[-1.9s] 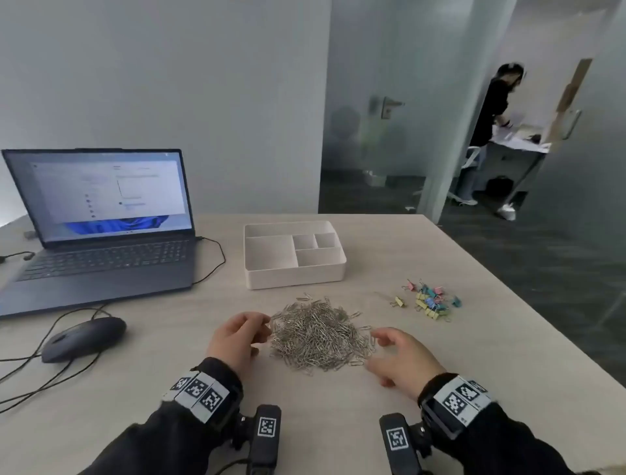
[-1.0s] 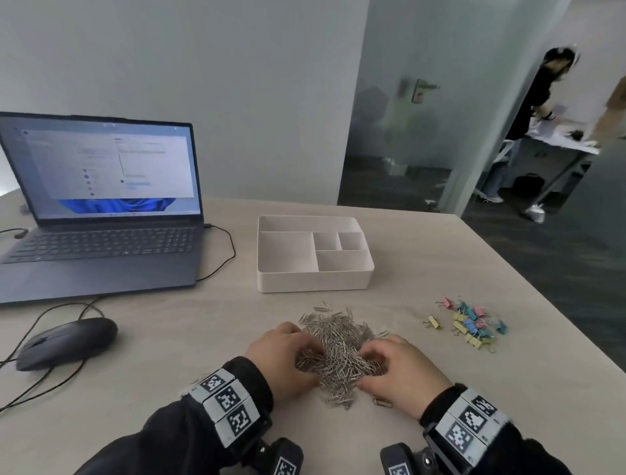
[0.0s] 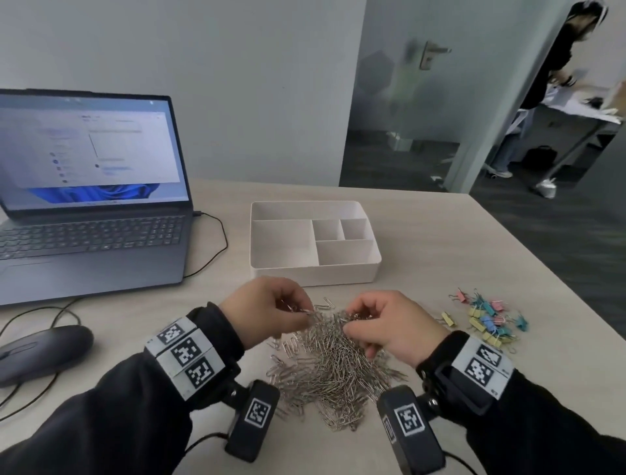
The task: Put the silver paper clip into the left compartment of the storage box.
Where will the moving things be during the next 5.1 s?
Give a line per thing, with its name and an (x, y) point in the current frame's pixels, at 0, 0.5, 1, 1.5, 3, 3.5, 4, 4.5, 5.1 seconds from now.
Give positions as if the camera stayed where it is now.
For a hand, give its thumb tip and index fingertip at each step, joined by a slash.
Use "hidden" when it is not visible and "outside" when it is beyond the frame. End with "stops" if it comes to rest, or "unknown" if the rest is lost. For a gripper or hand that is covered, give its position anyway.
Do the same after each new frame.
bunch of silver paper clips: (328, 321) (288, 244) (294, 267) stops
left hand: (312, 320)/(308, 315) (282, 241)/(278, 239) (271, 238)/(281, 239) (268, 264)/(265, 250) (240, 316)/(265, 296) (305, 336)/(326, 325) (299, 342)/(320, 315) (274, 398)/(277, 329) (315, 381)/(303, 324)
right hand: (343, 331)/(345, 324) (291, 248)/(294, 244) (295, 243)/(280, 242) (302, 268)/(282, 267) (385, 319)/(374, 296) (346, 338)/(336, 314) (339, 346)/(321, 309) (384, 412)/(378, 338) (353, 371)/(358, 314)

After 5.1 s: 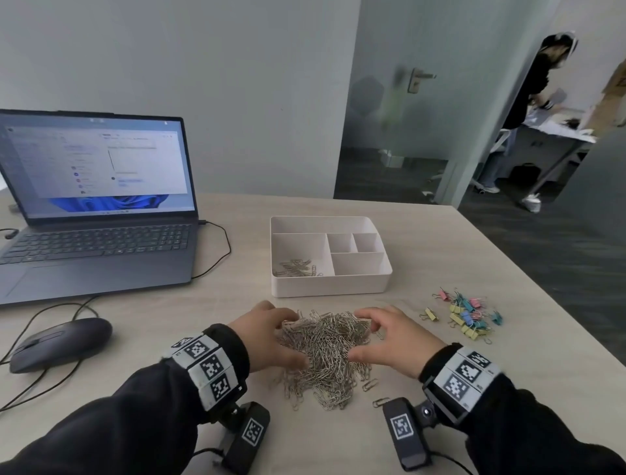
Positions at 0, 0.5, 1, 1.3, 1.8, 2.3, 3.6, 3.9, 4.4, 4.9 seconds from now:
pile of silver paper clips: (328, 355) (332, 356) (332, 366) (328, 368) (328, 368) (328, 368) (328, 367) (329, 364) (334, 368) (336, 376)
bunch of silver paper clips: hidden (333, 342) (332, 338) (330, 334) (313, 275) (300, 257) hidden hidden hidden hidden
left hand: (311, 364)/(301, 318) (324, 370)/(325, 325) (316, 348)/(317, 337) (312, 338)/(311, 335) (303, 279)/(301, 277) (298, 244)/(295, 244) (293, 336)/(312, 328) (256, 317)/(273, 303) (303, 334)/(318, 316) (320, 357)/(335, 330)
right hand: (344, 354)/(349, 308) (339, 370)/(335, 322) (348, 339)/(344, 337) (345, 330)/(341, 327) (328, 276)/(327, 272) (311, 251)/(309, 250) (344, 343)/(319, 322) (380, 320)/(370, 299) (360, 332)/(348, 315) (344, 356)/(328, 330)

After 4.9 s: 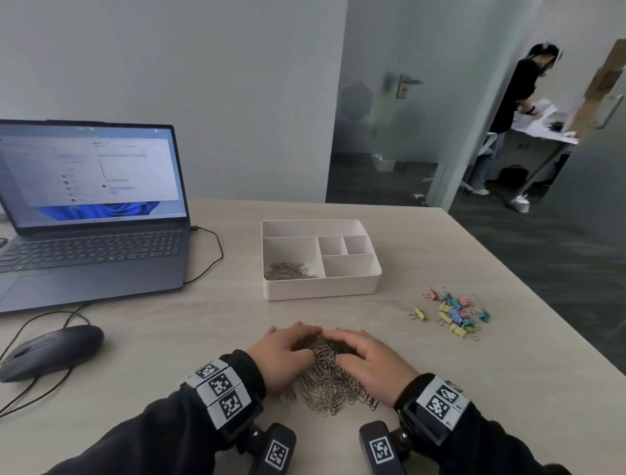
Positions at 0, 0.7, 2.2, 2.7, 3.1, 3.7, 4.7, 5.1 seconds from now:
pile of silver paper clips: (328, 376) (325, 368) (318, 365) (318, 365) (318, 365) (318, 365) (321, 364) (322, 362)
bunch of silver paper clips: hidden hidden (310, 298) (296, 251) (296, 270) hidden hidden hidden
left hand: (311, 358)/(326, 331) (315, 407)/(302, 325) (301, 297)/(303, 296) (288, 244)/(288, 243) (294, 255)/(295, 250) (276, 326)/(286, 320) (298, 387)/(287, 407) (309, 378)/(300, 396)
right hand: (335, 356)/(319, 331) (332, 407)/(338, 328) (314, 302)/(314, 300) (303, 253)/(304, 253) (303, 254)/(303, 256) (358, 332)/(356, 330) (349, 378)/(350, 395) (331, 378)/(336, 397)

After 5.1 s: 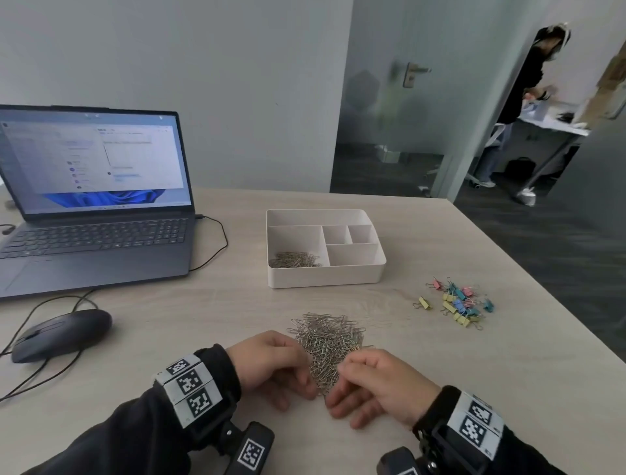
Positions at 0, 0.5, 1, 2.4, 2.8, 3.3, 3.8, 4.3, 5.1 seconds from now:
bunch of silver paper clips: hidden hidden hidden (313, 270) (301, 248) hidden hidden hidden hidden
left hand: (313, 362)/(305, 380) (295, 345)/(286, 319) (317, 382)/(309, 323) (308, 274)/(307, 270) (297, 245)/(299, 244) (295, 270)/(302, 273) (294, 320)/(305, 314) (279, 382)/(295, 311) (289, 384)/(285, 313)
right hand: (335, 364)/(340, 381) (361, 365)/(365, 334) (332, 376)/(334, 314) (316, 276)/(314, 271) (304, 251)/(304, 247) (332, 274)/(316, 277) (340, 322)/(311, 307) (354, 391)/(352, 309) (366, 381)/(362, 310)

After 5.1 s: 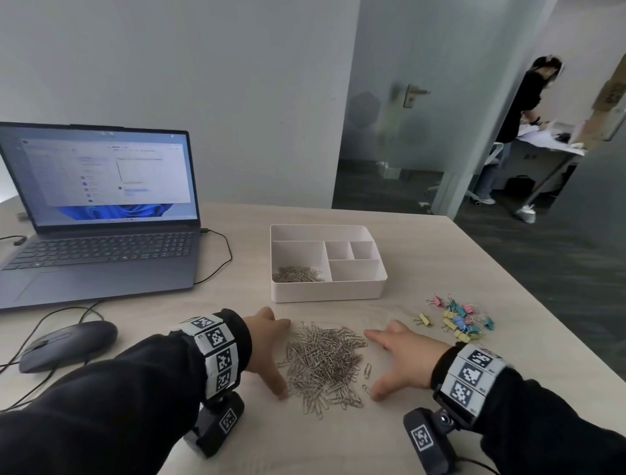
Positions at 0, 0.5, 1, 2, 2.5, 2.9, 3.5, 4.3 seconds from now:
bunch of silver paper clips: hidden hidden (329, 346) (321, 300) (307, 254) (304, 273) hidden hidden
left hand: (291, 399)/(287, 327) (315, 393)/(322, 334) (321, 362)/(326, 341) (314, 306)/(314, 300) (304, 254)/(303, 250) (301, 263)/(301, 259) (304, 298)/(314, 299) (294, 384)/(305, 326)
right hand: (368, 398)/(364, 325) (333, 394)/(331, 332) (331, 357)/(328, 340) (323, 306)/(324, 302) (310, 253)/(310, 251) (316, 262)/(314, 256) (350, 314)/(341, 310) (356, 380)/(351, 341)

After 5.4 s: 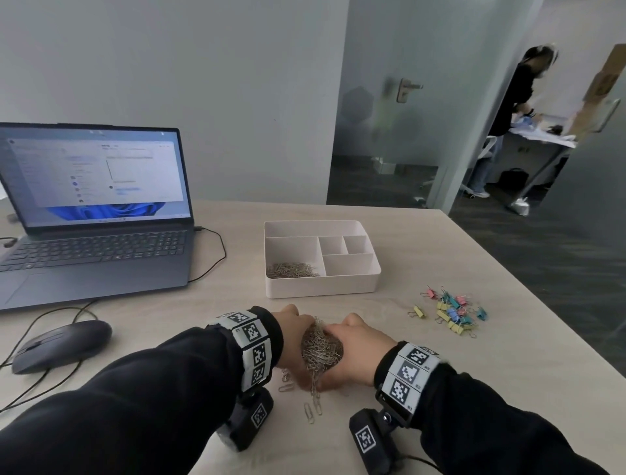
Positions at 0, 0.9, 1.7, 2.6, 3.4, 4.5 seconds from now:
pile of silver paper clips: (320, 353) (321, 368) (321, 368) (321, 368) (327, 363) (329, 369)
bunch of silver paper clips: (321, 348) (320, 339) (298, 253) hidden hidden hidden
left hand: (314, 392)/(311, 329) (315, 349)/(318, 339) (299, 259)/(297, 252) (288, 281)/(299, 281) (301, 350)/(317, 331) (314, 396)/(322, 338)
right hand: (313, 388)/(317, 332) (325, 344)/(323, 340) (305, 258)/(305, 256) (318, 276)/(309, 282) (347, 334)/(324, 315) (347, 392)/(348, 329)

